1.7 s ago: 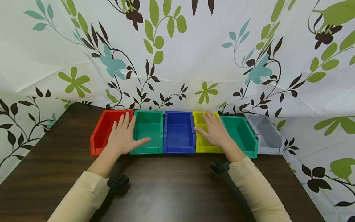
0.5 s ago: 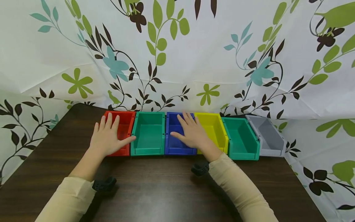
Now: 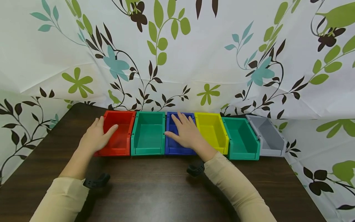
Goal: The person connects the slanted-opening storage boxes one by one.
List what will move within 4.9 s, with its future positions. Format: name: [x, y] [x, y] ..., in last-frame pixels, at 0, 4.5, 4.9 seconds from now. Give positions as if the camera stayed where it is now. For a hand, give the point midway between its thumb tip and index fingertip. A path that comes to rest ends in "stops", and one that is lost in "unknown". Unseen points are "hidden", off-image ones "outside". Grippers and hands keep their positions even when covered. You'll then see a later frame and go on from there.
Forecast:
right hand: [167, 124] [125, 120] [124, 120]

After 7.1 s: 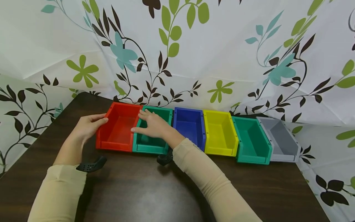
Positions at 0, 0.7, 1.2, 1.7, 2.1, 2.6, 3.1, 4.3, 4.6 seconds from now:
red storage bin: [119, 127] [119, 127] [118, 127] [113, 127] [109, 127] [108, 128] [106, 127] [103, 126] [102, 126]
green storage bin: [153, 129] [153, 131] [152, 130] [147, 130] [143, 130] [141, 130] [142, 130] [138, 128] [138, 128]
blue storage bin: [189, 129] [189, 129] [189, 129] [189, 129] [189, 129] [189, 129] [188, 132] [180, 131] [180, 130]
right hand: [131, 122] [141, 120] [162, 117] [181, 115] [197, 113] [207, 113] [205, 114] [192, 123] [191, 122]

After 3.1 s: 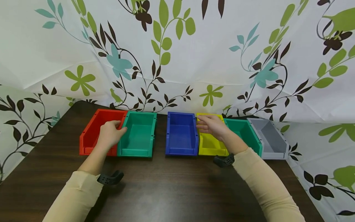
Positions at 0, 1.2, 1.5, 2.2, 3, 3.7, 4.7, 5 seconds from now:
blue storage bin: [182, 134] [175, 134] [175, 132] [172, 128] stops
right hand: [198, 117] [185, 126] [185, 124] [183, 121] [180, 121] [182, 118] [154, 119] [152, 120]

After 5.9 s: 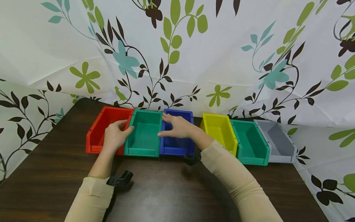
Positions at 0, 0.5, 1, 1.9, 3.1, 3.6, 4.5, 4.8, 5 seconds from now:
red storage bin: [109, 129] [109, 130] [109, 130] [110, 131] [102, 131] [98, 131] stops
green storage bin: [144, 133] [144, 133] [144, 133] [144, 133] [137, 133] [132, 133] stops
blue storage bin: [177, 132] [177, 133] [177, 134] [177, 135] [170, 136] [165, 136] stops
yellow storage bin: [220, 135] [220, 135] [220, 135] [220, 135] [220, 136] [219, 136] [205, 132] stops
left hand: [125, 123] [125, 123] [125, 123] [126, 124] [117, 124] [114, 123] [148, 126] stops

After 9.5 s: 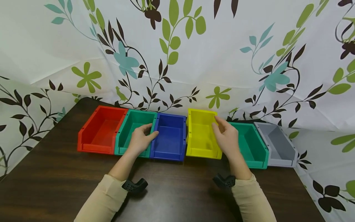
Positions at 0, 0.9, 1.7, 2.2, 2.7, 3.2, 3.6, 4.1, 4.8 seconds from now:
green storage bin: [136, 133] [136, 132] [135, 132] [136, 132] [136, 132] [136, 132] [136, 133] [136, 133] [128, 131]
blue storage bin: [169, 137] [169, 137] [169, 136] [169, 136] [169, 136] [169, 136] [169, 136] [169, 137] [161, 135]
yellow storage bin: [204, 134] [204, 133] [202, 135] [202, 136] [202, 137] [201, 138] [201, 139] [201, 140] [193, 139]
left hand: [152, 128] [152, 128] [152, 128] [152, 128] [152, 128] [152, 128] [152, 128] [151, 128] [142, 125]
right hand: [214, 120] [187, 124] [186, 125] [185, 127] [185, 128] [184, 130] [184, 131] [200, 128] [245, 125]

